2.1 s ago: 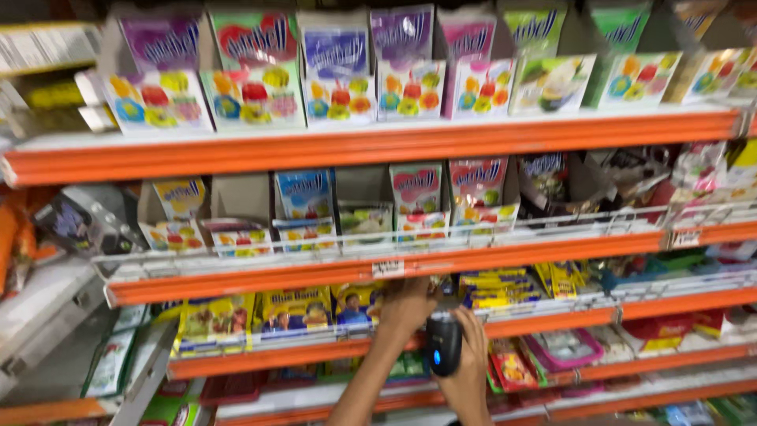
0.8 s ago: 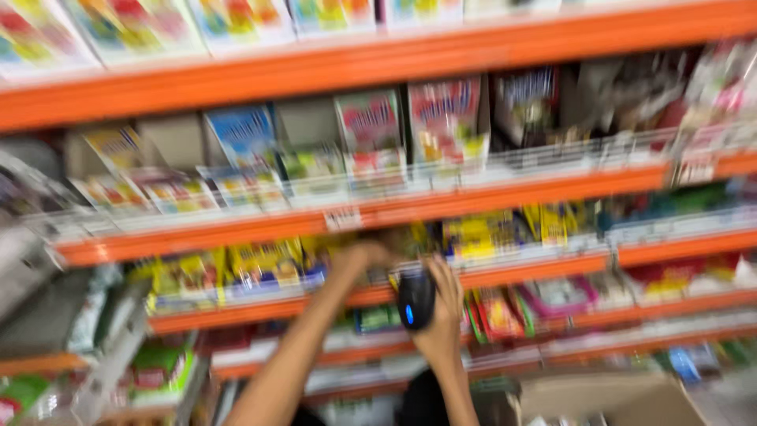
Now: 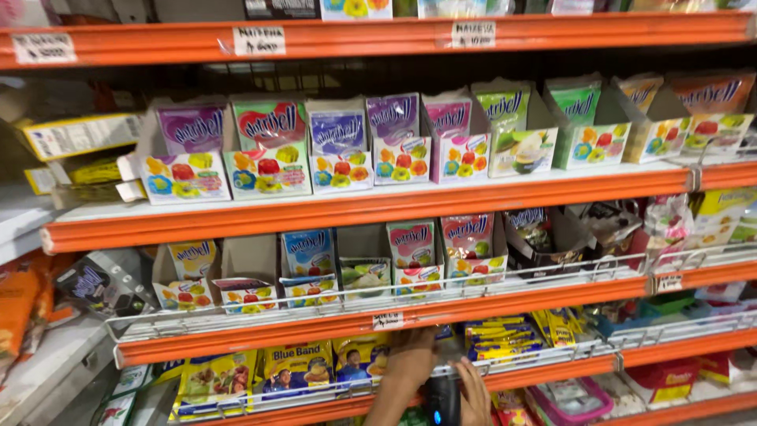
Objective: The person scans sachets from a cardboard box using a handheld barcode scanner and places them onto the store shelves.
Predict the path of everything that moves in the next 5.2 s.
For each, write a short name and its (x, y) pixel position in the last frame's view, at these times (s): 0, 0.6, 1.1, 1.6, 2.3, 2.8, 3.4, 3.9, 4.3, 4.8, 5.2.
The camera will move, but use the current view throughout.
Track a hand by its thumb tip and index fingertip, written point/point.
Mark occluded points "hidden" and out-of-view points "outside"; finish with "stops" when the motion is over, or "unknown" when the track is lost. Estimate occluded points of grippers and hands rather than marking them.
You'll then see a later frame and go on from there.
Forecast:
black handheld barcode scanner: (442, 400) outside outside outside outside outside outside outside outside outside outside
left hand: (434, 348)/(434, 325) (468, 399)/(472, 386) outside outside outside outside outside outside outside outside outside
right hand: (447, 395)/(445, 375) outside outside outside outside outside outside outside outside outside outside

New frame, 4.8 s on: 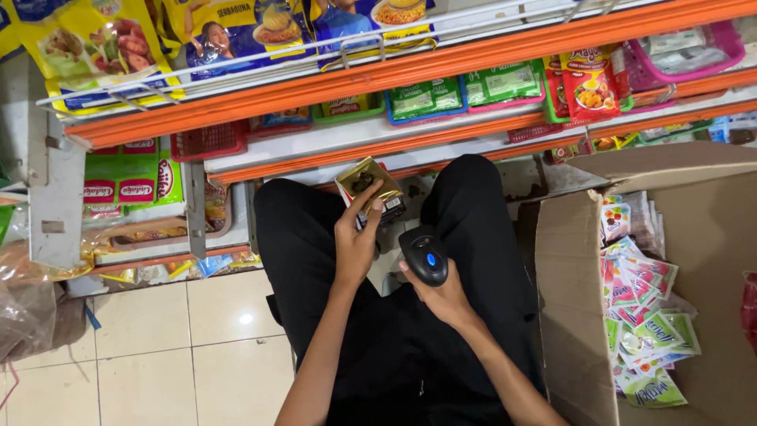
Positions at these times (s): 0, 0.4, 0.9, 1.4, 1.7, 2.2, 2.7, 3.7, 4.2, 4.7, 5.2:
black handheld barcode scanner: (425, 256) (451, 247) (446, 216) (455, 209) (453, 210) (456, 214) (442, 216) (475, 225) outside hidden outside
black-red Nutrijell sachet with gold packet: (370, 193) (399, 217) (375, 224) (371, 231) (378, 239) (362, 222) (380, 233) (417, 247) (682, 262) hidden hidden
left hand: (382, 203)/(381, 184) (398, 239)/(393, 193) (368, 217)/(355, 186) (346, 213)/(340, 197) (357, 221)/(342, 193) (365, 224)/(355, 201) (382, 228)/(377, 203) (402, 236)/(389, 217) (704, 234)/(711, 162) unknown
right hand: (401, 266)/(414, 281) (417, 249)/(426, 235) (413, 235)/(420, 229) (421, 222)/(419, 217) (421, 220)/(421, 214) (425, 222)/(422, 213) (412, 239)/(415, 210) (428, 242)/(440, 229) (664, 267)/(729, 276) unknown

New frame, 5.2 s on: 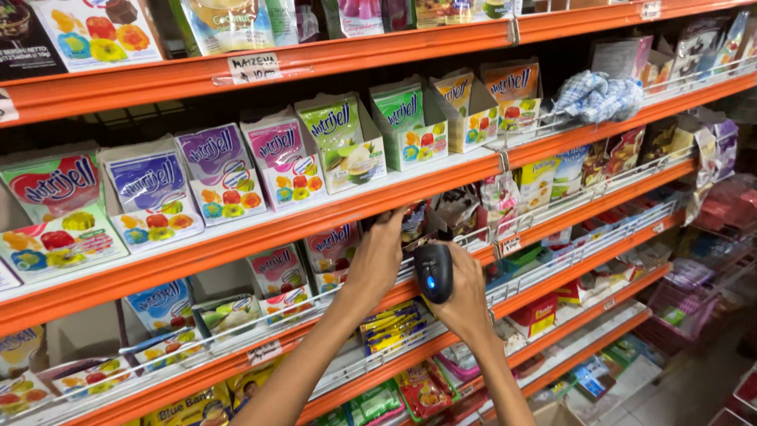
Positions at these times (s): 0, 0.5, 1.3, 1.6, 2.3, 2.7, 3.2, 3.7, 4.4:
black handheld barcode scanner: (433, 272) (460, 266) (462, 271) (463, 269) outside outside outside outside outside
left hand: (392, 235)/(401, 203) (407, 228)/(404, 215) (447, 232)/(421, 244) (444, 230)/(428, 225) outside outside outside outside outside
right hand: (424, 283)/(432, 253) (433, 270)/(442, 266) (434, 274)/(446, 258) (436, 272)/(450, 250) outside outside outside outside outside

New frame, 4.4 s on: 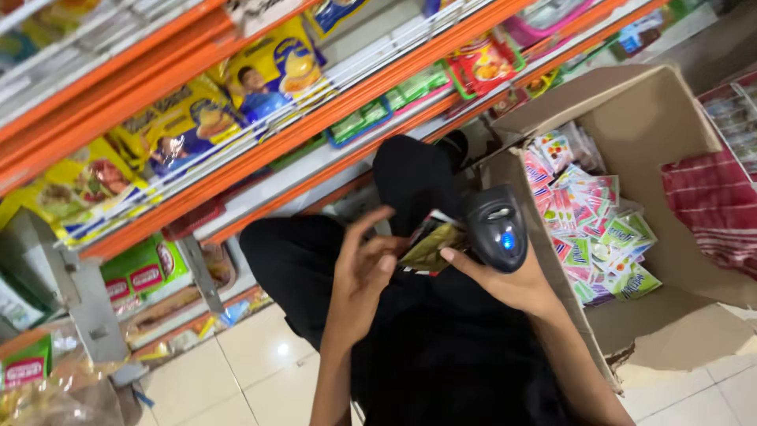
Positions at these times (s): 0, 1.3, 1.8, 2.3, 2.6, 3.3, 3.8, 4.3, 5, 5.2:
black handheld barcode scanner: (496, 228) (475, 204) (487, 214) (452, 243) (431, 264) (454, 282) (479, 266) (605, 174) outside outside
black-red Nutrijell sachet with gold packet: (431, 244) (426, 231) (394, 221) (411, 262) (424, 306) (351, 200) (356, 211) (455, 273) hidden hidden
left hand: (395, 252)/(395, 227) (414, 236)/(403, 201) (392, 225)/(379, 187) (412, 262)/(392, 195) (431, 307)/(428, 250) (351, 217)/(347, 237) (388, 245)/(364, 233) (467, 234)/(475, 155) unknown
right hand: (446, 252)/(461, 229) (433, 243)/(446, 212) (434, 248)/(453, 183) (431, 268)/(428, 236) (412, 289)/(411, 263) (427, 302)/(450, 312) (440, 278)/(454, 287) (505, 229)/(513, 177) outside outside

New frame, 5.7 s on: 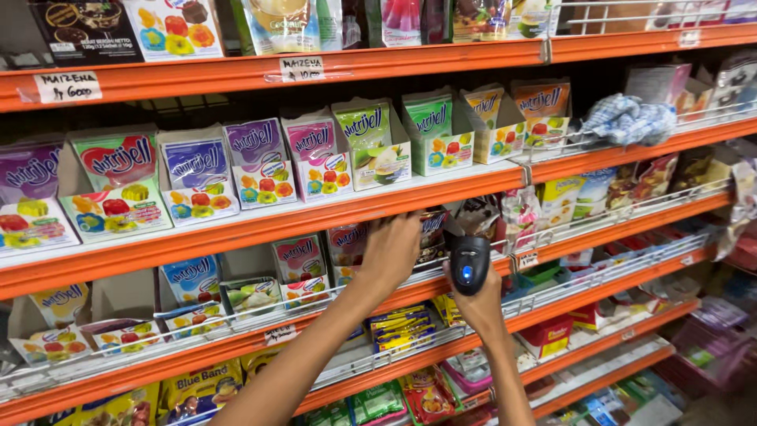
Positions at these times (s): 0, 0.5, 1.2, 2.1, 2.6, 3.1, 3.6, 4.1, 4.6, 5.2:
black handheld barcode scanner: (468, 264) (474, 263) (478, 264) outside outside outside outside outside outside outside
black-red Nutrijell sachet with gold packet: (429, 232) (412, 227) (413, 220) hidden hidden hidden hidden hidden hidden hidden
left hand: (413, 234)/(417, 212) (453, 247)/(429, 255) (450, 221)/(434, 234) outside outside outside outside outside outside outside
right hand: (446, 264)/(457, 257) (450, 263)/(456, 259) (452, 266)/(460, 258) outside outside outside outside outside outside outside

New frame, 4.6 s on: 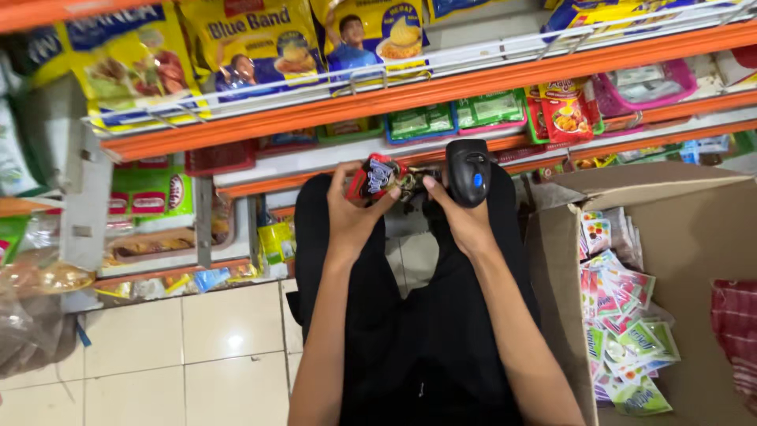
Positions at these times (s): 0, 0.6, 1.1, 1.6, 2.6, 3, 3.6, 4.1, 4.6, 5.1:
black handheld barcode scanner: (468, 173) (463, 186) (462, 187) (459, 191) (458, 192) (467, 193) (452, 185) (453, 183) (455, 181) (445, 188)
black-red Nutrijell sachet with gold packet: (387, 182) (405, 198) (406, 222) (397, 221) (405, 233) (402, 196) (410, 202) (415, 204) stops
left hand: (396, 195)/(375, 175) (374, 186)/(371, 190) (395, 210)/(379, 181) (394, 203)/(382, 199) (404, 216)/(389, 198) (421, 226)/(403, 202) (390, 199)/(396, 189) (405, 213)/(403, 189) (410, 216)/(402, 191) (394, 203)/(386, 184)
right hand: (428, 186)/(443, 187) (421, 195)/(434, 195) (417, 202)/(424, 195) (417, 207)/(425, 199) (417, 211)/(422, 204) (424, 194)/(429, 190) (415, 203)/(429, 195) (419, 197)/(427, 190) (408, 218)/(418, 195) (405, 230)/(416, 202)

